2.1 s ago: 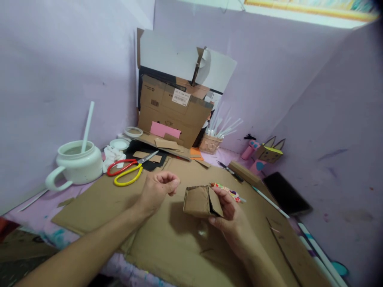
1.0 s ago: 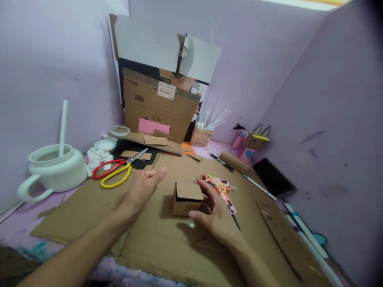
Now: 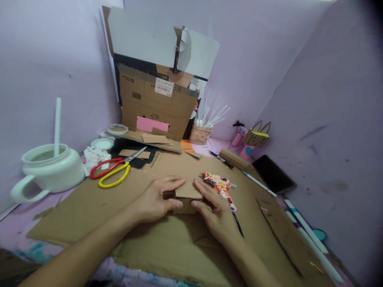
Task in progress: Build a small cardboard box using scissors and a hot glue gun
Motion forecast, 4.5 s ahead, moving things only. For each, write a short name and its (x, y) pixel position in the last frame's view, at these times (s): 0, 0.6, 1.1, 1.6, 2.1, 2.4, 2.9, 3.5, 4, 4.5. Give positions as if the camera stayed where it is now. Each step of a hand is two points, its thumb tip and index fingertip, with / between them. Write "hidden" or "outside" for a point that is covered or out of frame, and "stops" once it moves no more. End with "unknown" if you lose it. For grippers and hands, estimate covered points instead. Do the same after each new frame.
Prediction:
small cardboard box with lid: (187, 198) (187, 198) (188, 197) (187, 200) (185, 199) (185, 200) (186, 199) (183, 193) stops
left hand: (180, 205)/(185, 180) (181, 204)/(189, 181) (183, 204)/(189, 182) (186, 195)/(186, 182) (185, 168)/(177, 185) (183, 169)/(177, 185) (181, 174)/(179, 184) (176, 173)/(171, 187) (175, 174)/(163, 189) (177, 170)/(174, 182)
right hand: (194, 201)/(193, 181) (193, 202)/(197, 182) (195, 199)/(200, 184) (188, 208)/(188, 186) (186, 210)/(186, 185) (185, 209)/(188, 187) (186, 209)/(191, 178) (227, 187)/(230, 176) (221, 190)/(227, 192) (190, 217)/(189, 176)

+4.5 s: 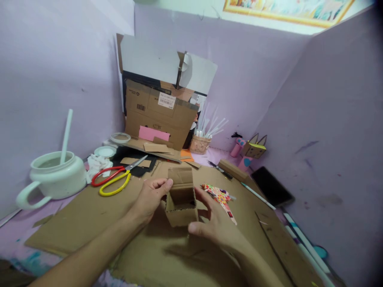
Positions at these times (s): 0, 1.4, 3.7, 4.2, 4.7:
small cardboard box with lid: (181, 203) (204, 197) (215, 201) (216, 202) (210, 204)
red and yellow handled scissors: (127, 169) (127, 169) hidden (170, 207) hidden
left hand: (178, 181)/(174, 192) (169, 177)/(157, 195) unknown
right hand: (189, 228)/(189, 186) (220, 190)/(208, 188) (220, 189)/(213, 189) (221, 190)/(213, 190) (218, 196)/(208, 192)

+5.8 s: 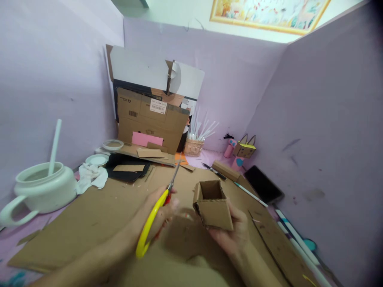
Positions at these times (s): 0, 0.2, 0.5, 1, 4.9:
red and yellow handled scissors: (167, 192) (168, 202) (174, 216) (174, 222) (159, 220)
left hand: (178, 198)/(175, 192) (159, 216)/(174, 195) (156, 236)/(178, 203) (158, 240)/(178, 220) (141, 232)/(157, 223)
right hand: (221, 198)/(211, 193) (218, 194)/(206, 192) (217, 195)/(207, 194) (216, 199)/(204, 198) (214, 205)/(218, 180)

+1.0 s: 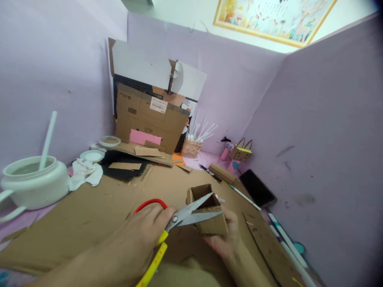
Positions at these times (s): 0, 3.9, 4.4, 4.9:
red and yellow handled scissors: (170, 222) (155, 220) (157, 220) (157, 223)
left hand: (153, 241)/(175, 220) (135, 231)/(153, 223) (140, 232)/(154, 227) (133, 234)/(153, 228)
right hand: (213, 201)/(201, 200) (211, 207)/(216, 182) (201, 211)/(215, 184) (201, 213)/(215, 185)

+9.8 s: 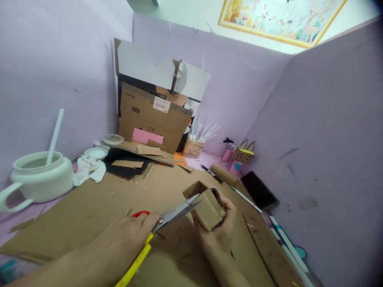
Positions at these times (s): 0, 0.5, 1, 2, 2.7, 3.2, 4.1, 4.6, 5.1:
small cardboard box with lid: (205, 206) (204, 207) (204, 208) hidden (200, 211) (200, 209) (193, 212) (195, 196) (191, 197)
red and yellow handled scissors: (157, 225) (160, 227) (161, 228) (159, 229) (161, 227) (162, 225) (167, 218) (131, 175) (133, 176)
left hand: (136, 233)/(153, 233) (140, 239)/(157, 231) (137, 251)/(154, 241) (136, 248)/(155, 238) (136, 239)/(154, 234) (137, 240)/(155, 232) (145, 232)/(160, 229) (131, 179)/(128, 180) (148, 190)/(149, 172)

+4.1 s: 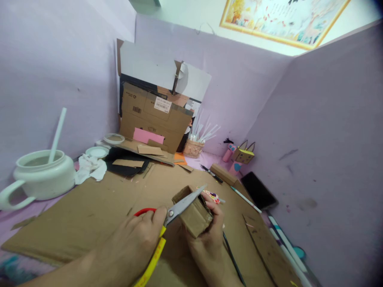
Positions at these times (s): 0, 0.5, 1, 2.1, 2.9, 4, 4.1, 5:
small cardboard box with lid: (193, 211) (195, 195) (191, 197) (179, 205) (177, 207) (179, 204) stops
red and yellow handled scissors: (167, 217) (132, 174) stops
left hand: (146, 231)/(160, 227) (132, 178)/(129, 179) (148, 189)/(149, 172) (173, 215)/(174, 192) (169, 216)/(173, 198) (173, 215)/(176, 185) (174, 217)/(176, 186) (174, 190)/(180, 193)
right hand: (186, 218)/(203, 203) (200, 205)/(199, 187) (191, 214)/(193, 185) (185, 209)/(187, 194) (187, 210)/(181, 200) (186, 208)/(192, 187) (185, 209)/(191, 188) (182, 211)/(190, 197)

